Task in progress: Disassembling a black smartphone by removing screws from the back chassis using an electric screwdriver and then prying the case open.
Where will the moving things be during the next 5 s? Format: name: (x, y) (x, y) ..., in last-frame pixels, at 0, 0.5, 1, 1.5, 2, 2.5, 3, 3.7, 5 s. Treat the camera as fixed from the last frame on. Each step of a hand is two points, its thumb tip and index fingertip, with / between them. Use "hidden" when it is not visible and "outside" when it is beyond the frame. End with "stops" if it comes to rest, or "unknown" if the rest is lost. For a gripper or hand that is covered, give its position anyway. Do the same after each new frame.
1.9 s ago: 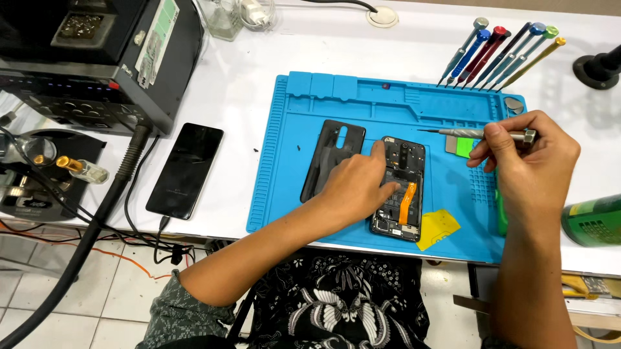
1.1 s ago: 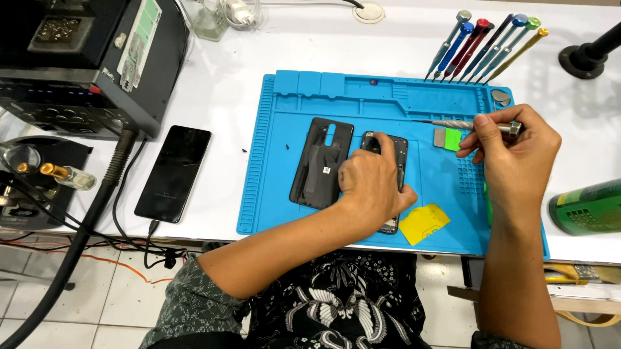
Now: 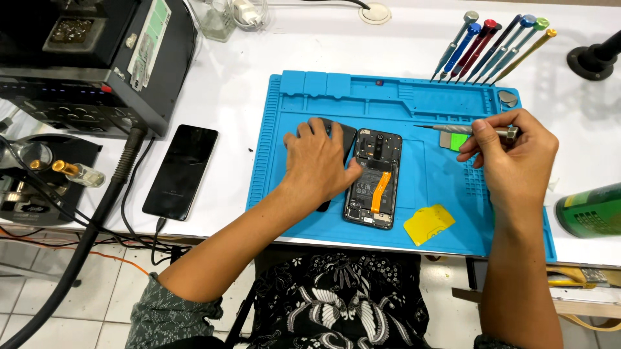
silver precision screwdriver: (468, 130) (460, 134) (446, 138) (429, 139) (422, 136) (410, 134) (407, 138) (408, 137) (416, 139)
black phone back cover: (322, 163) (309, 161) (293, 158) stops
left hand: (357, 158)/(327, 135) (333, 158)/(309, 126) (321, 148)/(296, 113) (369, 196)/(380, 129) (366, 198)/(374, 132) (365, 197)/(373, 133) stops
right hand: (476, 119)/(478, 131) (468, 121)/(470, 133) (442, 133)/(450, 137) (426, 133)/(434, 137) (416, 131)/(425, 136) (399, 127)/(420, 134) (400, 138)/(410, 139) (394, 128)/(415, 144) (413, 143)/(407, 141)

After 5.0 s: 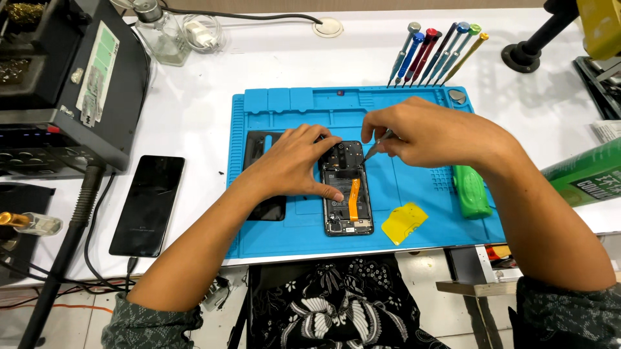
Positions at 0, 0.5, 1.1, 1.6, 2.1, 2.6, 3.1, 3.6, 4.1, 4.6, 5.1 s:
right hand: (378, 147)/(372, 146) (376, 144)/(376, 148) (377, 147)/(372, 149) (366, 147)/(377, 149) (373, 149)/(375, 145) (376, 147)/(378, 148) (368, 148)/(374, 151) (370, 148)/(371, 148) (372, 145)/(372, 147) (374, 147)/(375, 144) (384, 150)/(376, 147)

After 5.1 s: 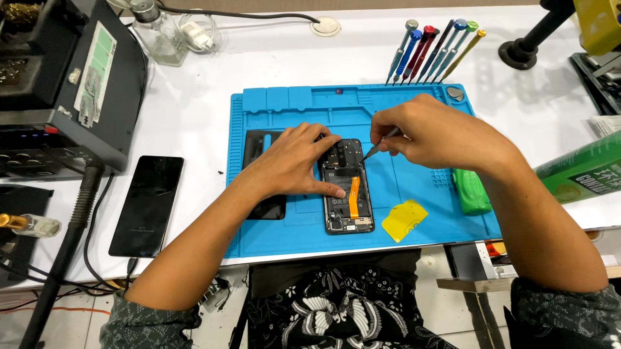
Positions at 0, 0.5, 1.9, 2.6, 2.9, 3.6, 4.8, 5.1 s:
silver precision screwdriver: (383, 142) (390, 129) (386, 132) (379, 127) (376, 125) (374, 132) stops
left hand: (345, 200)/(336, 141) (360, 159)/(355, 150) (345, 187)/(340, 139) (343, 189)/(339, 142) (344, 189)/(339, 142) (344, 191)/(335, 141) (339, 190)/(340, 137) (339, 190)/(341, 137)
right hand: (383, 147)/(376, 143) (393, 130)/(388, 130) (383, 129)/(389, 133) (370, 121)/(384, 132) (365, 118)/(381, 132) (373, 135)/(370, 137) (387, 129)/(370, 128) (386, 132)/(369, 132)

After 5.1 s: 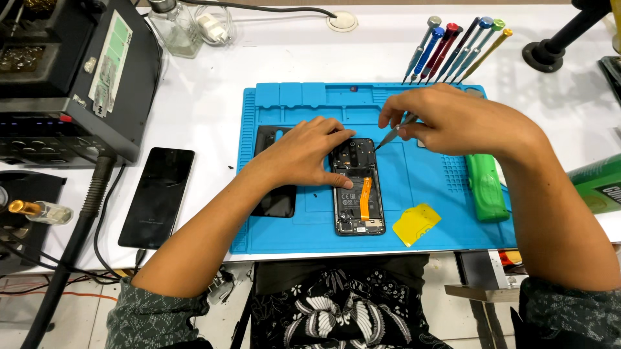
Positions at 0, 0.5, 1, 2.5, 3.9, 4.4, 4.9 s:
silver precision screwdriver: (396, 130) (398, 133) (400, 130) (402, 107) (406, 122) (402, 116) (401, 119)
left hand: (351, 189)/(355, 134) (351, 188)/(356, 133) (351, 188)/(356, 133) (368, 136)/(364, 131) (348, 178)/(341, 136) (346, 187)/(341, 137) (346, 188)/(341, 136)
right hand: (404, 131)/(386, 130) (402, 129)/(393, 135) (398, 126)/(399, 135) (399, 105)/(403, 107) (404, 116)/(409, 121) (404, 110)/(408, 116) (398, 114)/(406, 120)

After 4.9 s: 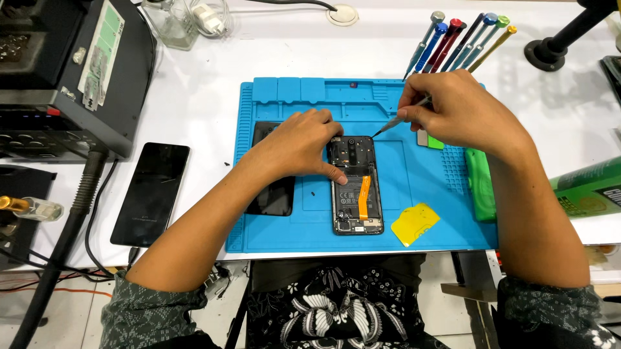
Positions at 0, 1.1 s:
silver precision screwdriver: (402, 117) (389, 115)
right hand: (399, 112)/(407, 118) (369, 111)/(394, 116)

